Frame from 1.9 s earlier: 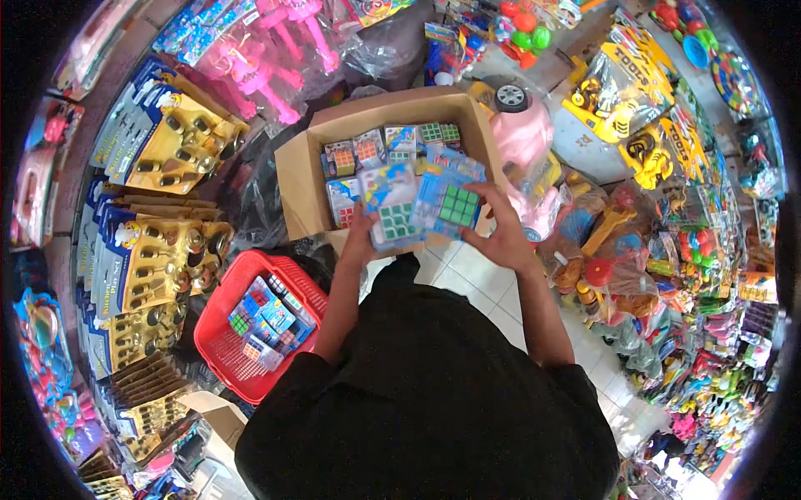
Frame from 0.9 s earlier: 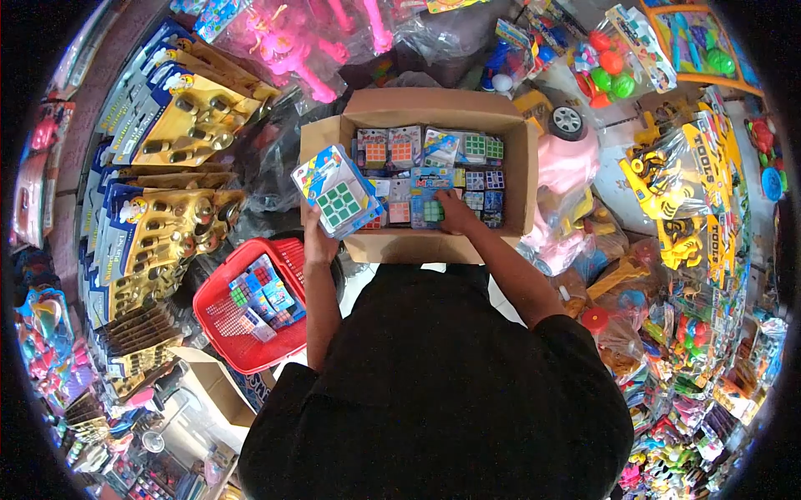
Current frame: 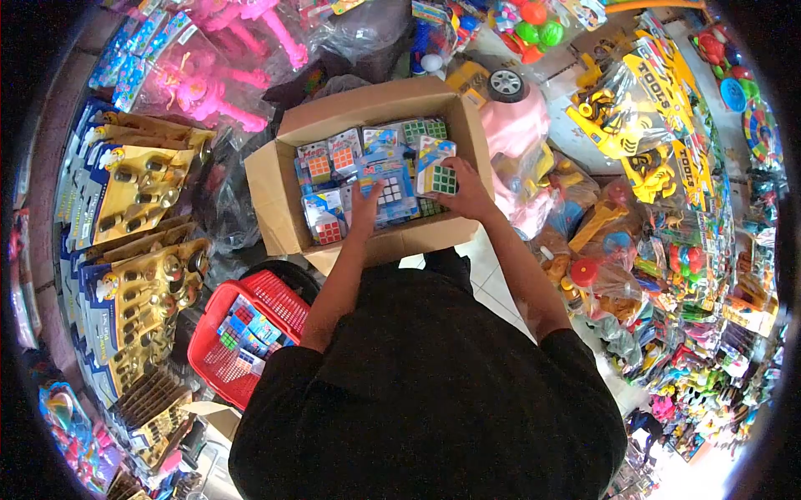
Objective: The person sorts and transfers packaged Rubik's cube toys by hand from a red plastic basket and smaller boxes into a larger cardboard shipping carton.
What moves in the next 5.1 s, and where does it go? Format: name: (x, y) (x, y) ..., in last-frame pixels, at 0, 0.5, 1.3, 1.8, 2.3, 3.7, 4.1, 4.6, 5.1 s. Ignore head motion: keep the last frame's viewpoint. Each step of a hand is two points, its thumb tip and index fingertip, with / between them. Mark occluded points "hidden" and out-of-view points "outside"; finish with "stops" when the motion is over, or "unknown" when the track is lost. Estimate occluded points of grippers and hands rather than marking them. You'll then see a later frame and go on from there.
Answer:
white-edged green cube pack: (439, 172) (419, 193) (418, 196) (418, 196) (418, 196) (418, 196) (418, 196) hidden hidden
white cube in blue blister pack: (387, 187) (364, 187) (450, 181) (447, 185) (445, 185) (447, 176) stops
left hand: (381, 180)/(371, 174) (358, 186)/(346, 184) (424, 216)/(422, 191) (413, 212)/(414, 191) (415, 217)/(412, 192) (395, 341)/(389, 334) (366, 373)/(361, 368) (296, 421)/(300, 416) (222, 405)/(223, 406)
right hand: (436, 195)/(445, 166) (426, 211)/(421, 181) (461, 197)/(452, 171) (452, 196)/(445, 174) (448, 200)/(446, 175) (421, 346)/(414, 340) (401, 385)/(395, 377) (322, 401)/(323, 392) (244, 363)/(241, 345)

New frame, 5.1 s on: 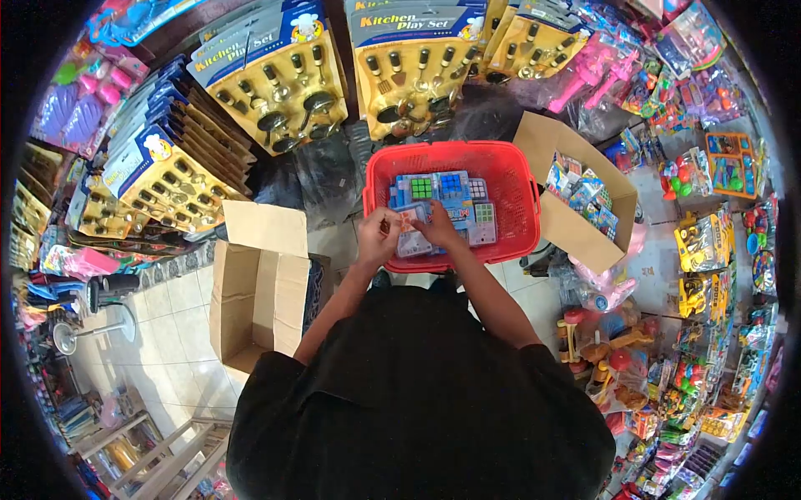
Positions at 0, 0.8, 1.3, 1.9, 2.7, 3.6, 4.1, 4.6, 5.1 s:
orange cube in clear white pack: (411, 226) (423, 229) (379, 213) (362, 194) hidden hidden hidden hidden hidden
green cube in blue blister pack: (421, 189) (421, 189) (424, 186) (424, 199) (441, 197) (391, 194) (422, 211) (504, 212) (557, 220)
blue cube in blue blister pack: (451, 184) (451, 184) (451, 184) (451, 184) hidden (455, 192) (478, 207) (560, 250) (604, 294)
left hand: (398, 217)/(394, 220) (417, 221)/(413, 194) (368, 222)/(361, 205) (358, 206)/(350, 191) (407, 200)/(421, 190) (376, 225)/(376, 190) (398, 236)/(400, 200) (491, 249)/(490, 220) (572, 281)/(575, 263)
right hand: (411, 221)/(424, 205) (432, 231)/(422, 211) (417, 197)/(439, 190) (434, 219)/(437, 192) (472, 218)/(454, 178) (446, 196)/(457, 177) (488, 233)/(496, 190) (547, 283)/(559, 250) (612, 318)/(633, 297)

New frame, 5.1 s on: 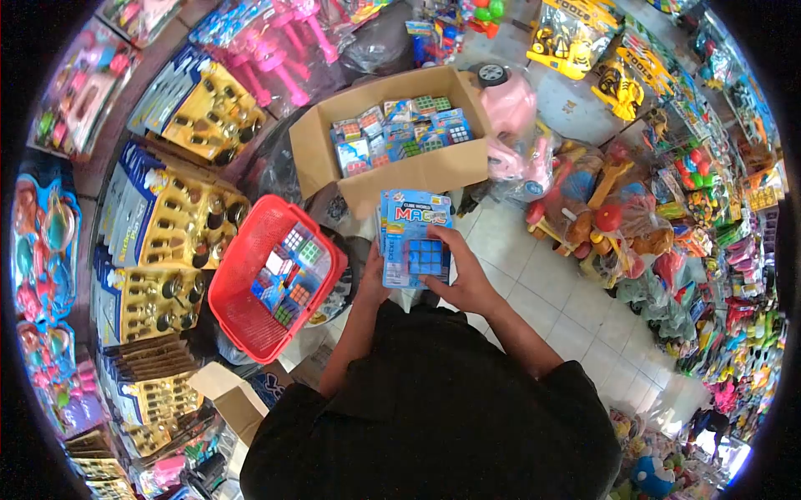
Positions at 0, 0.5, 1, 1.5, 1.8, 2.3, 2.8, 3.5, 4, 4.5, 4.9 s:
orange cube in clear white pack: hidden hidden hidden hidden hidden hidden (376, 126) (375, 129) (371, 131) (389, 108) (392, 116)
green cube in blue blister pack: (336, 218) (388, 175) (397, 115) (370, 127) (376, 126) (428, 105) (425, 114) (421, 114) (418, 115) (422, 124) (423, 122)
blue cube in blue blister pack: (419, 245) (432, 183) (447, 109) (443, 117) (441, 114) stops
left hand: (390, 256)/(392, 229) (391, 203)/(391, 172) (382, 126)/(381, 108) (361, 133)/(359, 120) (368, 132)/(365, 120) (408, 115)/(411, 113) (371, 122)/(368, 123) (373, 124)/(369, 128) (366, 128)/(365, 130) (391, 104)/(384, 108) (391, 112)/(373, 117)
right hand: (426, 278)/(430, 233) (447, 196)/(444, 156) (453, 116)/(455, 93) (453, 113)/(444, 99) (448, 109)/(444, 91) (430, 108)/(426, 86) (428, 118)/(420, 101) (424, 118)/(416, 100) (426, 118)/(414, 103) (429, 132)/(421, 113) (427, 128)/(423, 107)

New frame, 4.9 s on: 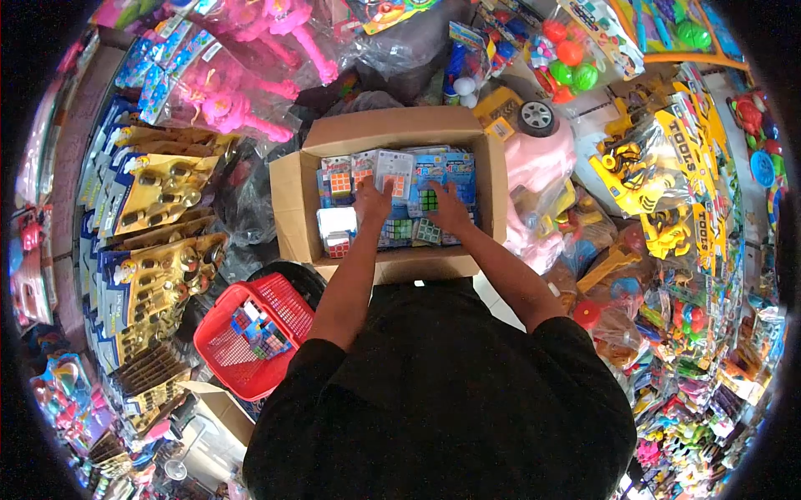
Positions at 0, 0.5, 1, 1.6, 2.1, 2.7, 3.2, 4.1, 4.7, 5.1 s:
orange cube in blue blister pack: hidden hidden hidden hidden (274, 338) (274, 338) (274, 338) (274, 338) (239, 352) (213, 354)
left hand: (391, 182)/(370, 175) (391, 182)/(368, 172) (415, 284)/(415, 287) (410, 332)/(406, 325) (371, 370)/(368, 365) (297, 414)/(305, 408) (228, 384)/(227, 379) (231, 367)/(232, 364) (222, 379)/(216, 361) (205, 383)/(196, 371)
right hand: (428, 215)/(433, 183) (429, 214)/(439, 185) (426, 289)/(429, 286) (428, 347)/(421, 340) (404, 367)/(398, 359) (335, 391)/(335, 384) (239, 389)/(241, 379) (270, 349)/(267, 329) (233, 391)/(219, 374) (239, 350)/(231, 339)

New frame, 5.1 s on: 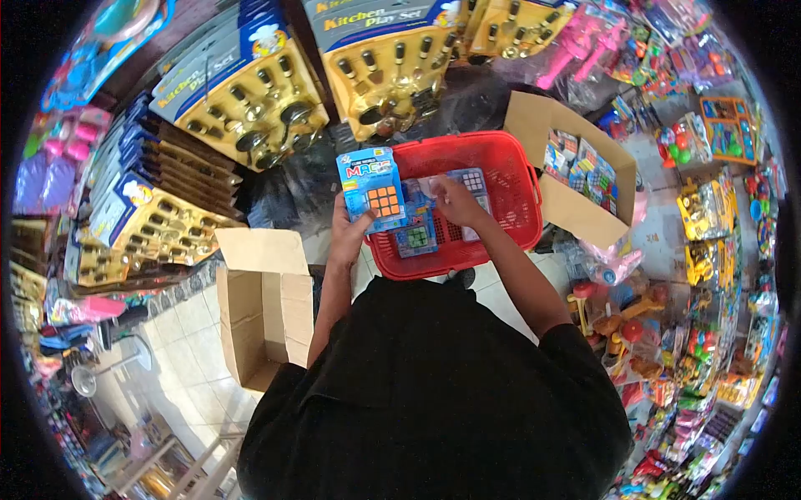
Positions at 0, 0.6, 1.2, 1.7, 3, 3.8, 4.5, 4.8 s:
orange cube in blue blister pack: (377, 194) (357, 210) (390, 194) hidden hidden hidden hidden (571, 154)
green cube in blue blister pack: (417, 235) (416, 236) (447, 181) (385, 199) (430, 185) (582, 233) (573, 180) (571, 166)
blue cube in blue blister pack: (401, 197) (401, 197) hidden hidden (549, 204) (626, 254) (619, 198) (610, 170)
left hand: (374, 209)/(360, 189) (350, 226)/(336, 211) (381, 208)/(371, 191) (365, 212)/(371, 190) (416, 200)/(426, 181) (604, 250)/(597, 229) (597, 190)/(585, 177) (589, 158)/(575, 154)
right hand: (434, 202)/(431, 185) (426, 250)/(416, 226) (464, 213)/(463, 170) (405, 223)/(399, 181) (566, 196)/(563, 192) (642, 276)/(641, 275) (636, 210)/(626, 203) (622, 179)/(615, 174)

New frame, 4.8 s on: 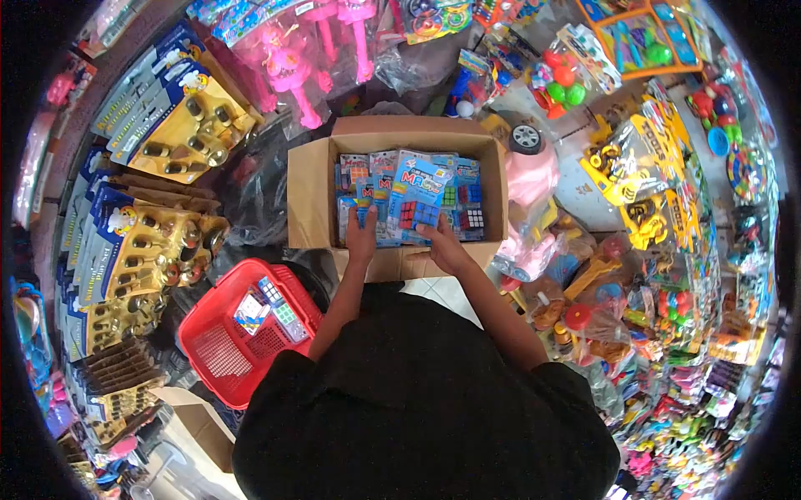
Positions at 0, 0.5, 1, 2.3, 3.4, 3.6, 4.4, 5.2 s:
orange cube in blue blister pack: (357, 210) (368, 192) (382, 195) (383, 192) (358, 168) stops
green cube in blue blister pack: (382, 206) (388, 186) (411, 193) (411, 193) (416, 194) (395, 171) (378, 172) (380, 170)
blue cube in blue blister pack: (418, 204) (414, 179) (440, 189) (464, 190) (465, 195) (464, 193) (418, 185) (393, 218)
left hand: (375, 208)/(365, 204) (374, 192)/(360, 191) (384, 202)/(359, 188) (396, 219)/(387, 192) (430, 213)/(434, 184) (407, 193)/(408, 163) (373, 190)/(369, 158) (382, 230)/(371, 212)
right hand: (418, 228)/(424, 209) (412, 197)/(419, 183) (437, 204)/(444, 193) (461, 211)/(472, 186) (464, 216)/(474, 191) (462, 215)/(471, 189) (417, 206)/(424, 179) (395, 238)/(395, 212)

